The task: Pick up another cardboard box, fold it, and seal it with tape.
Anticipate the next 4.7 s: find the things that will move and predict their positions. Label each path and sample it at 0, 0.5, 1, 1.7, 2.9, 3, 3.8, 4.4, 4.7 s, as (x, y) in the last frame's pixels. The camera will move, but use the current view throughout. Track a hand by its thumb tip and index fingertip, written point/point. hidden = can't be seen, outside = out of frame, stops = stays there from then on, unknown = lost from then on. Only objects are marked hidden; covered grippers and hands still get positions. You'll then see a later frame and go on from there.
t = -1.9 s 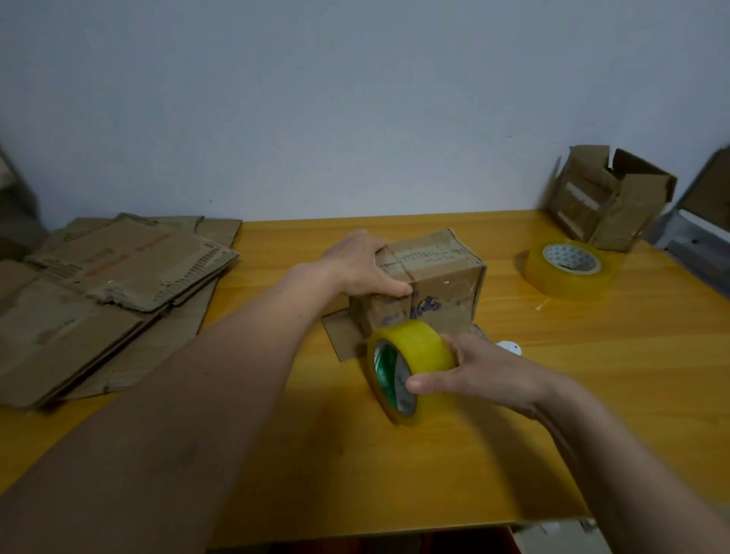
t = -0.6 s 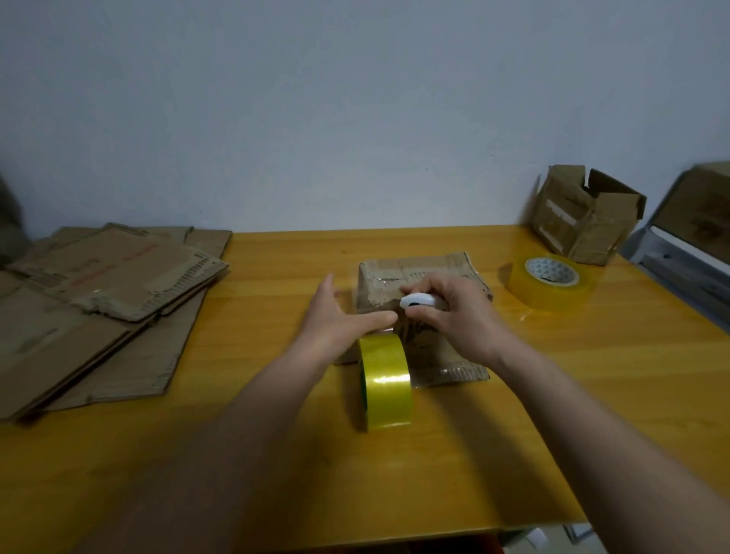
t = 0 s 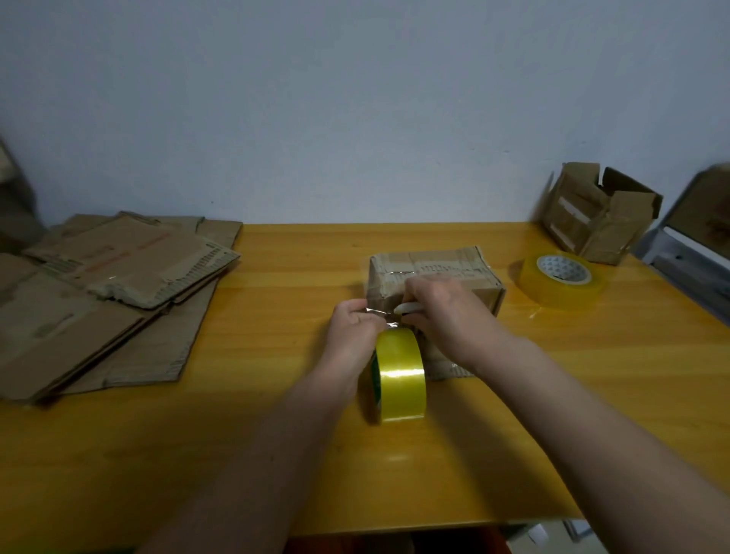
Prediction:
small cardboard box with blue lettering: (428, 280) (428, 280) (438, 294) (426, 292) (426, 292) (426, 292) (427, 289) (404, 309) (391, 302)
yellow tape roll with green core: (399, 374) (397, 372) (397, 375) (396, 381) (358, 369) (314, 349) (246, 357) stops
small white box cutter: (409, 308) (471, 374) (483, 383) stops
left hand: (383, 319)/(369, 301) (386, 322)/(369, 305) (388, 324)/(369, 307) (379, 322)/(349, 311) (343, 315)/(342, 316) (310, 310)/(311, 310) (287, 277)/(306, 244) (380, 286)/(393, 294) (392, 308)/(392, 285)
right hand: (401, 312)/(409, 307) (464, 387)/(463, 376) (376, 297)/(361, 277) (380, 316)/(382, 328) (348, 326)/(352, 311) (322, 353)/(330, 277) (379, 296)/(365, 270) (426, 247)/(403, 272) (411, 251)/(387, 266)

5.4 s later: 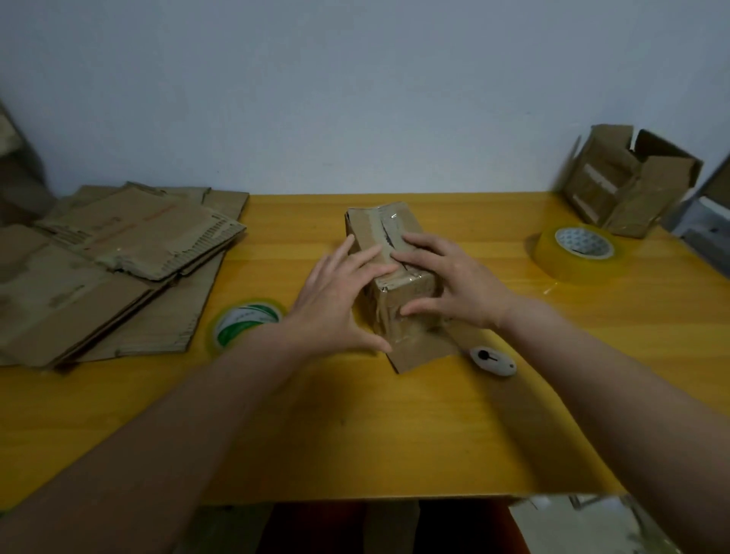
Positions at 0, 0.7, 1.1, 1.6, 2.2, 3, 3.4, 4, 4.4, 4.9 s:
small cardboard box with blue lettering: (395, 280) (388, 280) (390, 274) (396, 270) (395, 260) (379, 258) (369, 262) (404, 259) (399, 260) (397, 255)
yellow tape roll with green core: (246, 329) (246, 329) (246, 329) (246, 329) (246, 329) (246, 329) (246, 329) (246, 329) (246, 329) (228, 344)
left hand: (395, 351)/(398, 261) (342, 302)/(395, 257) (385, 287)/(388, 260) (390, 280)/(388, 268) (422, 251)/(378, 226) (376, 249)/(397, 226) (421, 277)/(410, 240) (396, 261)/(414, 250) (384, 298)/(375, 231) (277, 368)/(212, 287)
right hand: (396, 305)/(392, 251) (386, 301)/(392, 246) (394, 284)/(390, 248) (430, 274)/(411, 247) (427, 251)/(419, 216) (434, 228)/(437, 206) (440, 231)/(425, 224) (418, 271)/(412, 245) (411, 275)/(411, 239) (299, 345)/(298, 302)

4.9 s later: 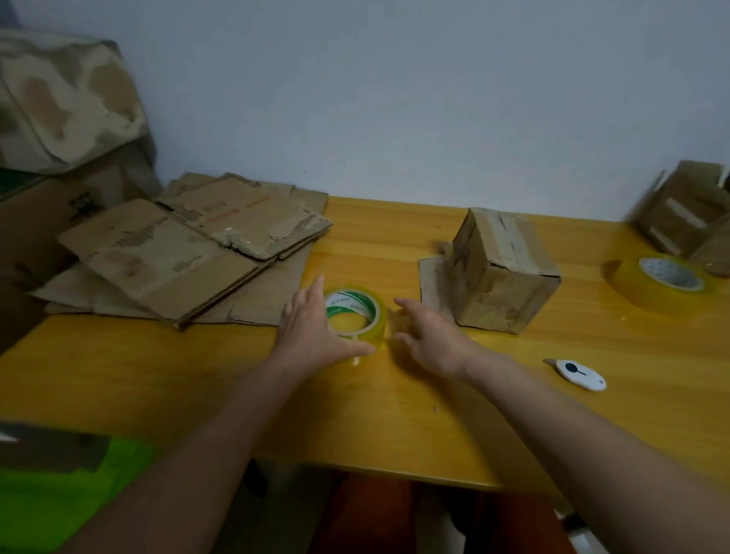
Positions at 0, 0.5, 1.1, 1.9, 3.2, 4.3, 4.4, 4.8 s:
yellow tape roll with green core: (351, 319) (396, 322) (524, 299) (564, 316) (625, 310) (600, 303) (588, 305) (577, 309)
left hand: (375, 351)/(318, 271) (406, 369)/(393, 262) (481, 347)/(458, 269) (490, 264)/(493, 268) (462, 286)/(467, 282) (467, 263)/(467, 265) (465, 260)/(468, 265) (468, 252)/(431, 274)
right hand: (394, 333)/(392, 294) (402, 302)/(407, 281) (514, 276)/(509, 255) (533, 299)/(532, 291) (620, 322)/(633, 293) (629, 314)/(630, 296) (619, 314)/(616, 295) (604, 316)/(605, 297)

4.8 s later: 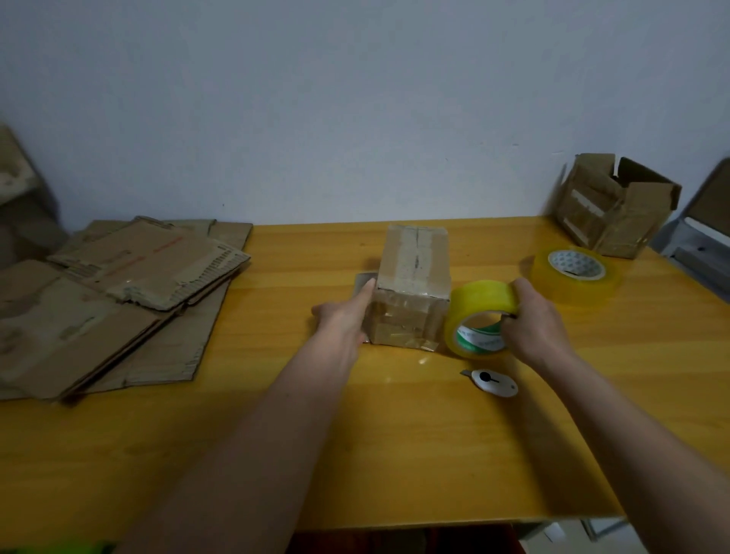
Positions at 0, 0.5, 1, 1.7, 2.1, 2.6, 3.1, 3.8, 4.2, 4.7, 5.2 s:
small cardboard box with blue lettering: (411, 288) (403, 276) (433, 281) (445, 292) (435, 274) (435, 274) (435, 274) (446, 278) (441, 272) (439, 279) (439, 279)
yellow tape roll with green core: (480, 319) (432, 339) (408, 357) (402, 355) (402, 355) (402, 362) (402, 360) (404, 364) (403, 368) (406, 371) (418, 375)
small white box cutter: (494, 383) (494, 383) (488, 382) (480, 381) (425, 286) (426, 288) (429, 303) (462, 361) stops
left hand: (371, 275)/(345, 300) (414, 285)/(359, 268) (405, 290)/(386, 252) (407, 304)/(407, 256) (416, 310)/(394, 228) (391, 300)/(393, 297) (381, 287)/(389, 290) (400, 312)/(392, 294) (401, 312)/(367, 286) (391, 318)/(398, 303) (399, 326)/(402, 323)
right hand: (509, 321)/(507, 302) (433, 340)/(450, 325) (409, 333)/(400, 347) (476, 392)/(485, 376) (417, 289)/(415, 284) (420, 296)/(413, 287) (427, 305)/(420, 296) (404, 286)/(395, 270) (408, 282)/(395, 267) (401, 312)/(398, 320) (415, 318)/(411, 328)

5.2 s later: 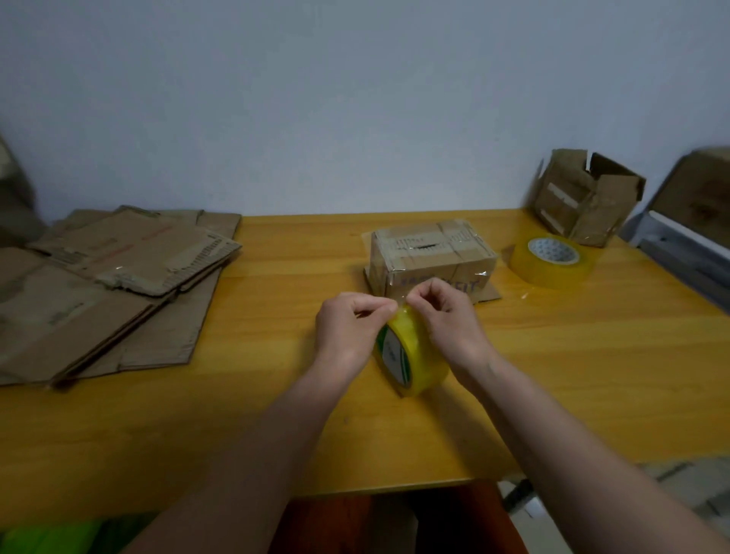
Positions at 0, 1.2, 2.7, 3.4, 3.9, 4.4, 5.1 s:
small cardboard box with blue lettering: (431, 260) (417, 270) (339, 289) (333, 289) (341, 282) (351, 287) (324, 256)
yellow tape roll with green core: (411, 351) (545, 341) stops
left hand: (393, 303)/(396, 299) (390, 240)/(387, 229) (358, 357)/(344, 263) (331, 270)/(340, 271) (371, 300)/(342, 268) (403, 301)/(377, 251) (307, 288)/(297, 239)
right hand: (408, 295)/(405, 303) (469, 264)/(475, 248) (334, 313)/(348, 262) (338, 288)/(344, 271) (388, 264)/(377, 257) (387, 336)/(376, 310) (365, 242)/(365, 228)

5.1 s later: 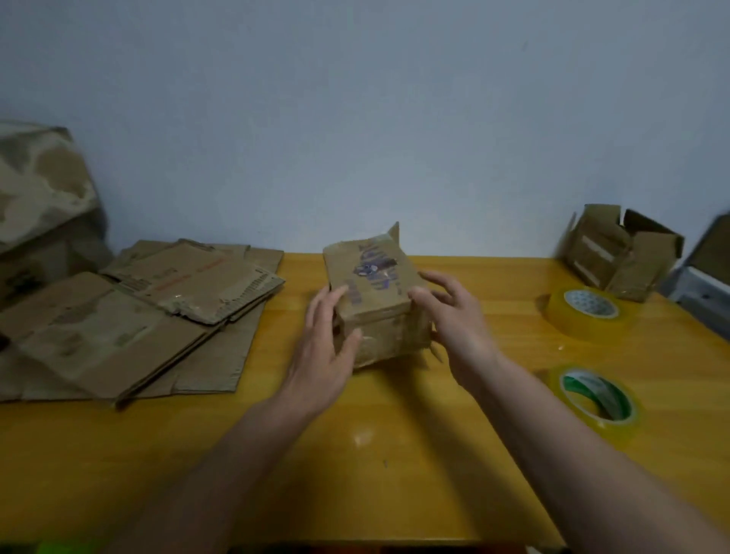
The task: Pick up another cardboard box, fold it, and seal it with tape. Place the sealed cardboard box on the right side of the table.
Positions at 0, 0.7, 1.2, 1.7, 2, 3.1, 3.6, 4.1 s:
small cardboard box with blue lettering: (376, 299) (400, 310) (404, 309) (425, 309) (440, 272) (579, 246) stops
left hand: (356, 328)/(350, 281) (390, 299)/(345, 276) (357, 285)/(363, 312) (413, 306)/(401, 293) (430, 284)/(426, 280) (566, 244)/(557, 241) (522, 266)/(520, 265) (325, 334)/(316, 315)
right hand: (413, 288)/(413, 275) (404, 315)/(419, 290) (421, 312)/(415, 308) (466, 284)/(497, 278) (481, 267)/(473, 243) (625, 232)/(623, 228) (600, 255)/(587, 245) (400, 323)/(381, 297)

